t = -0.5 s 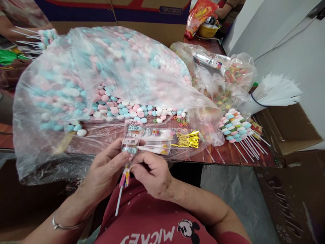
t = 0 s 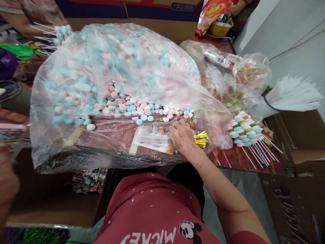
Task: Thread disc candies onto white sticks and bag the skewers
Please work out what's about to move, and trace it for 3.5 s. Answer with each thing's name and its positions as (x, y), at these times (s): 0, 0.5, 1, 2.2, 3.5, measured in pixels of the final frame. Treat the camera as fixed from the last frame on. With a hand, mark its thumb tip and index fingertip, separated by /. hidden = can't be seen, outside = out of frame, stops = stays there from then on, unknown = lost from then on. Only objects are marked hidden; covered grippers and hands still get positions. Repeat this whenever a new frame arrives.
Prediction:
clear printed wrapper bag: (156, 136) (153, 137) (164, 138) (167, 153) (159, 148)
candy skewer on white stick: hidden hidden hidden (258, 134) (193, 146)
right hand: (170, 130)/(170, 133) (162, 130)/(160, 130) (173, 137)/(175, 124) (252, 140)/(247, 133) (227, 154)/(221, 149)

